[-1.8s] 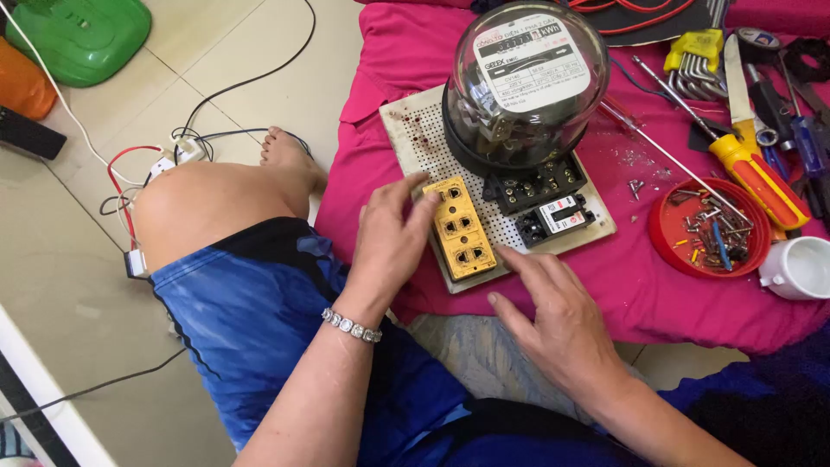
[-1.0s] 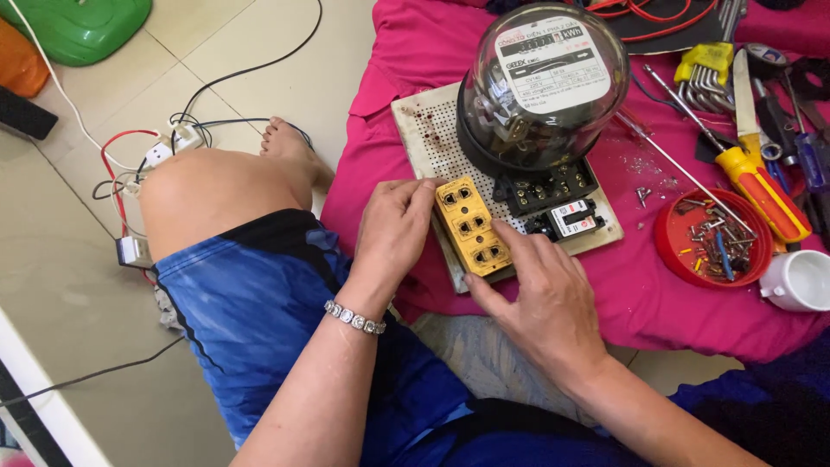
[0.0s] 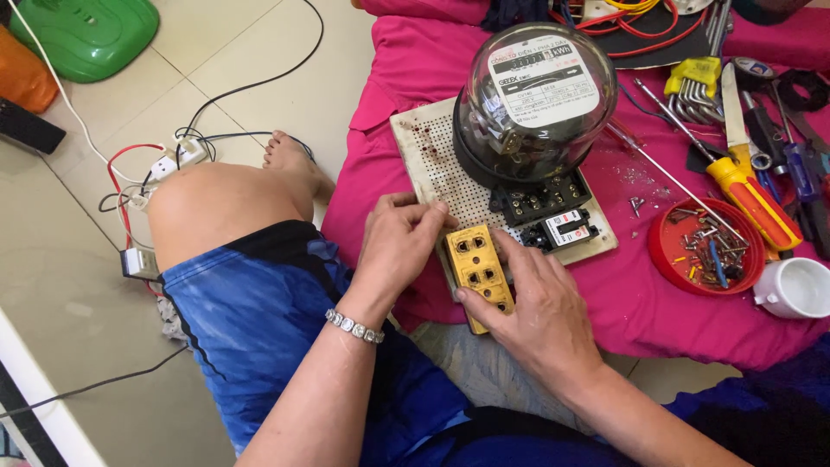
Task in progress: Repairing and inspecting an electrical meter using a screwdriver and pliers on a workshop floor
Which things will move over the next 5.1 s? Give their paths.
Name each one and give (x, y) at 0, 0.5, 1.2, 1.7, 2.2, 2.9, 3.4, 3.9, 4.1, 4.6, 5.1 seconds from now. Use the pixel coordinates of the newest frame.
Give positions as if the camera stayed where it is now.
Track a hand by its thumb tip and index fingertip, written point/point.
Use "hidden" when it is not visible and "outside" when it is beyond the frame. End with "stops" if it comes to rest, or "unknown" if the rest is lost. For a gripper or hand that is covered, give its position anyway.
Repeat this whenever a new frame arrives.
yellow triple socket outlet: (480, 276) (518, 295) (529, 301) (524, 299) (502, 295) (459, 246) (464, 245) (466, 242) (463, 242) (457, 250) (456, 259)
left hand: (442, 206)/(450, 223) (413, 205)/(405, 183) (430, 198)/(389, 159) (439, 242)/(403, 159) (443, 231)/(404, 160) (410, 196)/(394, 168) (483, 298)/(468, 179) (488, 294)/(454, 181) (491, 290)/(450, 179) (486, 303)/(448, 184) (488, 310)/(438, 190)
right hand: (465, 296)/(499, 228) (518, 311)/(540, 254) (532, 317)/(548, 266) (526, 317)/(542, 264) (503, 315)/(515, 256) (457, 253)/(480, 205) (491, 316)/(500, 258) (537, 292)/(527, 277) (533, 293)/(521, 282) (530, 307)/(516, 293) (528, 315)/(514, 299)

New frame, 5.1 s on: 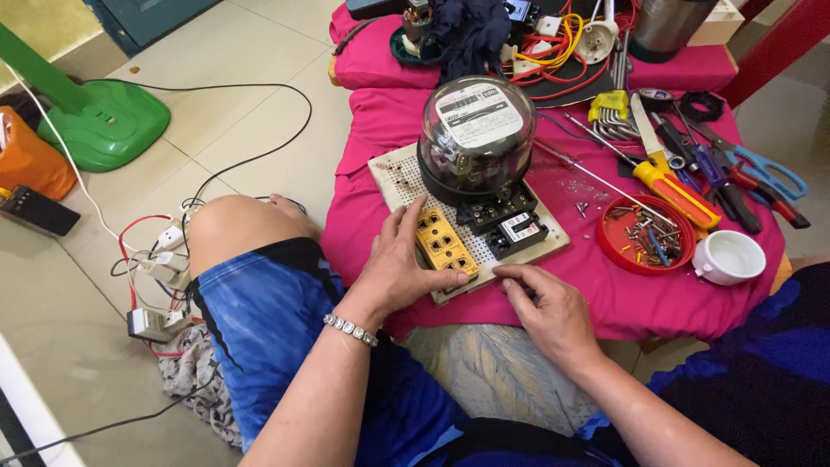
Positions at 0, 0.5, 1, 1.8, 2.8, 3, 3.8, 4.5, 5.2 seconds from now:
yellow triple socket outlet: (442, 246) (443, 243) (442, 243) (439, 238) (441, 235) (440, 236) (440, 236) (430, 221) (432, 221)
left hand: (473, 282)/(422, 195) (471, 288)/(416, 203) (468, 285)/(414, 203) (459, 282)/(409, 199) (466, 275)/(411, 198) (443, 232)/(412, 196) (447, 247)/(415, 199) (428, 225)/(397, 186) (434, 225)/(402, 185)

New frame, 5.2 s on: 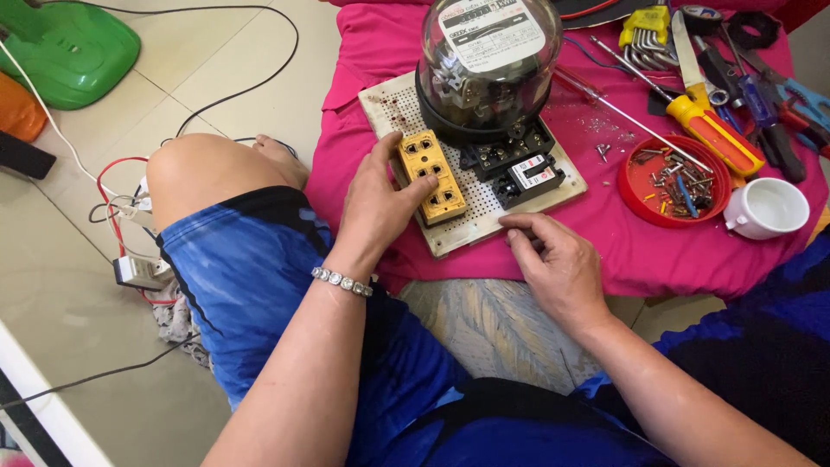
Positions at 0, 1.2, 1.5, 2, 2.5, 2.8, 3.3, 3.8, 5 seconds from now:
left hand: (432, 181)/(396, 134) (476, 230)/(413, 139) (469, 227)/(408, 136) (477, 225)/(403, 139) stops
right hand: (513, 236)/(500, 225) (513, 240)/(500, 228) (513, 241)/(500, 230) (513, 241)/(500, 228) (514, 240)/(500, 229) (533, 210)/(570, 190) (493, 209)/(561, 147) (496, 208)/(564, 145) (498, 215)/(557, 154)

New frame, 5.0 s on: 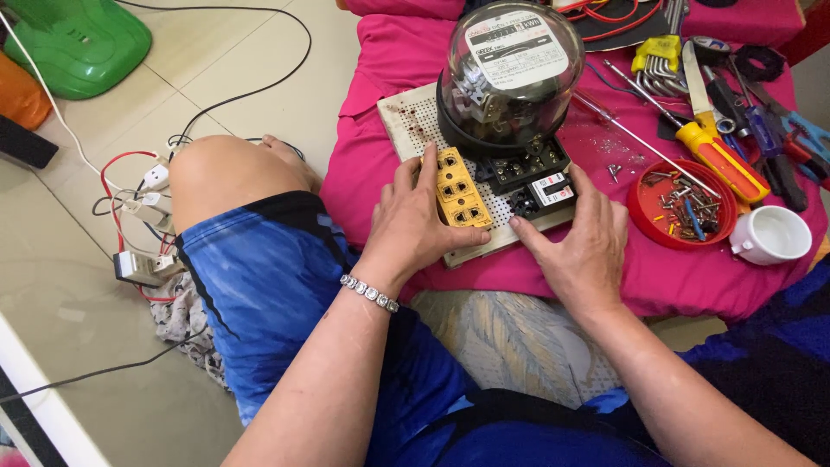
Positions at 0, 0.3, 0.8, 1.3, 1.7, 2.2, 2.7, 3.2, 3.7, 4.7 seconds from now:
yellow triple socket outlet: (458, 192) (458, 190) (453, 194) (453, 194) (453, 194) (454, 195) (456, 203) (454, 199) (390, 166) (419, 171)
left hand: (491, 238)/(427, 145) (496, 224)/(422, 145) (384, 140)/(363, 148) (416, 146)/(410, 166) (416, 150)/(385, 154) (429, 157)/(395, 146) (447, 199)/(407, 161) (482, 244)/(449, 129) (436, 179)/(342, 119) (461, 199)/(378, 108)
right hand: (511, 225)/(572, 168) (507, 225)/(579, 162) (580, 194)/(619, 165) (588, 188)/(581, 171) (587, 190)/(589, 169) (584, 193)/(592, 170) (581, 194)/(569, 179) stops

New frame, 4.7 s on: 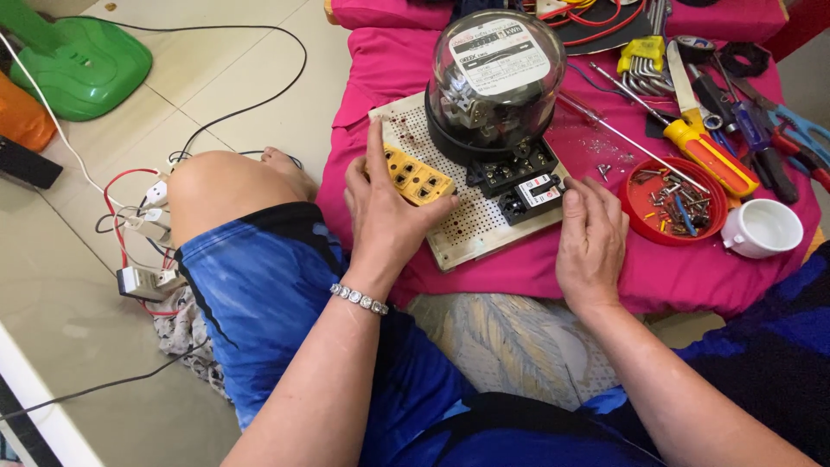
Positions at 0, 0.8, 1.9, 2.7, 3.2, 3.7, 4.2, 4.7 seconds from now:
yellow triple socket outlet: (414, 178) (440, 199) (440, 199) (436, 190) (438, 193) (442, 199) (441, 206) (430, 203)
small black circuit breaker with white label: (533, 196) (533, 196) (533, 196) (582, 180) (597, 157) (589, 151) stops
left hand: (455, 204)/(371, 117) (419, 137)/(403, 115) (424, 144)/(393, 115) (475, 202)/(433, 131) (469, 202)/(435, 132) (466, 178)/(415, 129) (425, 157)/(387, 156) (423, 152)/(389, 164)
right hand: (571, 192)/(563, 179) (601, 176)/(583, 168) (587, 139)/(579, 150) (551, 200)/(629, 130) (583, 181)/(623, 111) (587, 177)/(595, 112) (558, 208)/(569, 191) (556, 199)/(565, 198)

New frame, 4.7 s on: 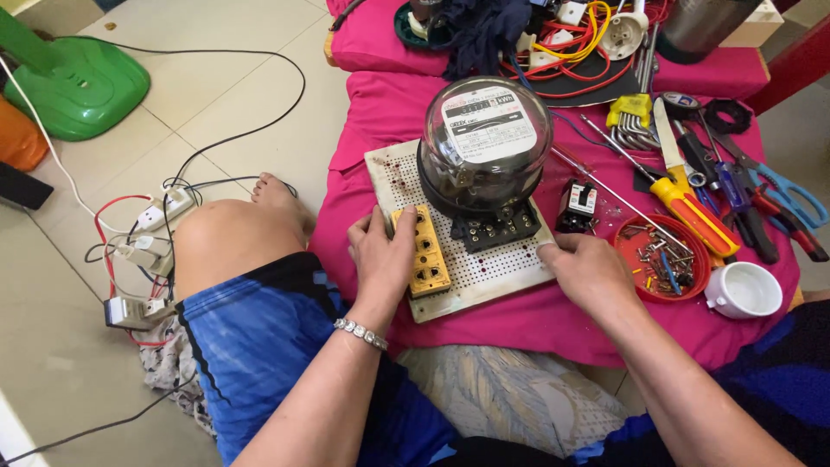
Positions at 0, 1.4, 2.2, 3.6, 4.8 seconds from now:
yellow triple socket outlet: (421, 250) (419, 247) (420, 252) hidden (436, 271)
white perforated mounting board: (464, 227) (475, 232) (478, 240) stops
electric meter with glass dome: (485, 153) (518, 165) (517, 176) (520, 182) (522, 181)
left hand: (416, 204)/(382, 207) (410, 207)/(393, 196) (414, 214)/(396, 208) (445, 226)/(446, 174) (446, 222)/(446, 174)
right hand: (546, 251)/(555, 246) (571, 249)/(557, 282) (559, 257)/(565, 290) (551, 208)/(583, 168) (576, 213)/(587, 189)

